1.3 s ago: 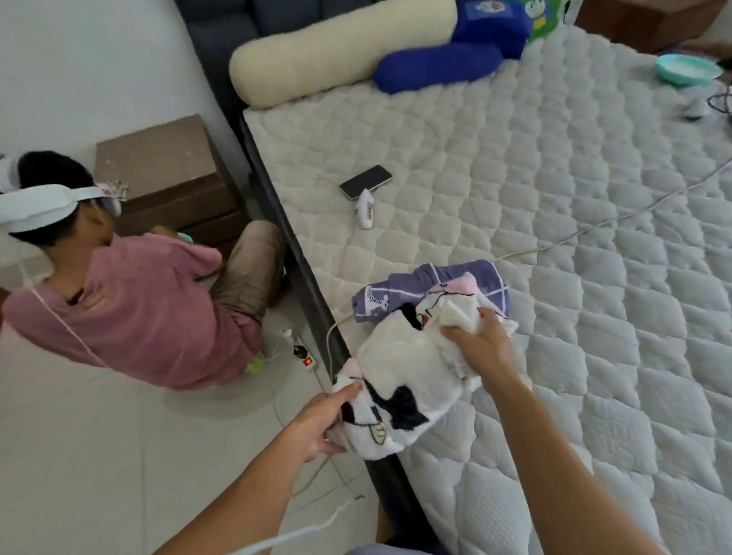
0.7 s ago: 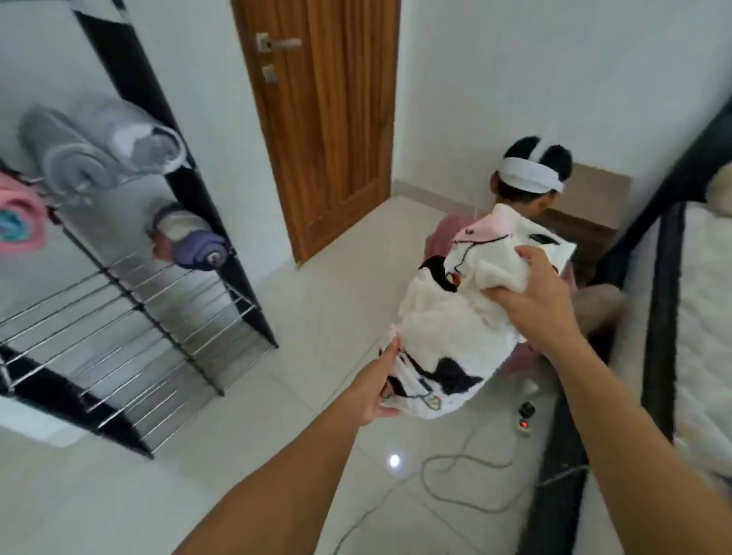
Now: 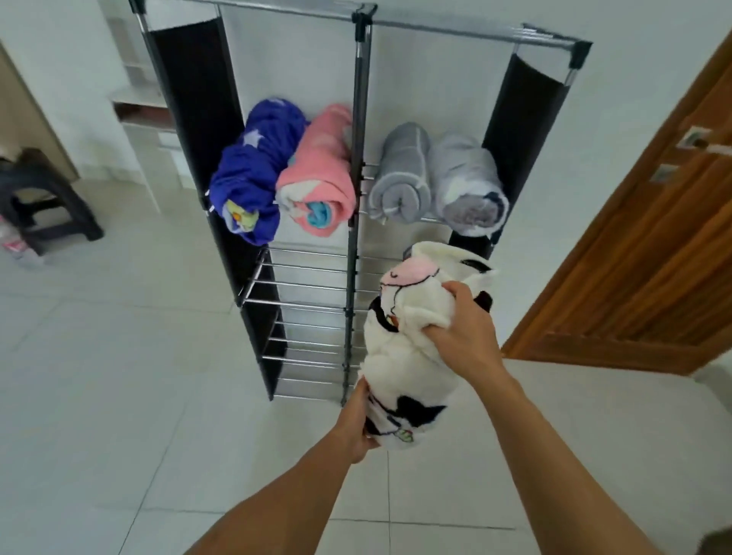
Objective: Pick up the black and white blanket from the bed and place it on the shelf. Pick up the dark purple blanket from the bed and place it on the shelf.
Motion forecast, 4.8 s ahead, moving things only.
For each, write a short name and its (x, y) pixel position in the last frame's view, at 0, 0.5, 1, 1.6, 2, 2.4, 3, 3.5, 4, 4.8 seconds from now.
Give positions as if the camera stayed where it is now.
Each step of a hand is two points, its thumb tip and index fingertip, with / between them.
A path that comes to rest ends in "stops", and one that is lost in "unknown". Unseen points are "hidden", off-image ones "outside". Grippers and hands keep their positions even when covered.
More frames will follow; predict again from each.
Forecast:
black and white cow-print blanket: (414, 343) (384, 318) (374, 292) (372, 292) (378, 278) stops
left hand: (370, 369)/(386, 389) (360, 334)/(367, 353) (370, 300)/(364, 298) (365, 304)/(361, 300) (385, 316)/(387, 316) (521, 385)/(521, 391) unknown
right hand: (421, 320)/(442, 282) (386, 284)/(400, 262) (379, 244)/(386, 253) (387, 282)/(393, 270) (420, 328)/(425, 314) (570, 452)/(579, 445) unknown

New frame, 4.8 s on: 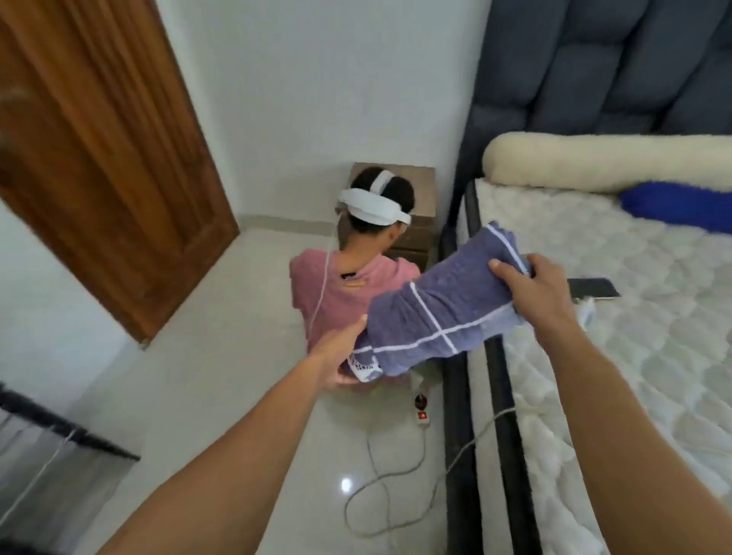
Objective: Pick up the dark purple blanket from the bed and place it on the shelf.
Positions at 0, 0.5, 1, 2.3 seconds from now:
dark purple blanket with white lines: (440, 309) outside outside outside
left hand: (371, 317)/(373, 338) outside outside outside
right hand: (490, 262)/(504, 278) outside outside outside

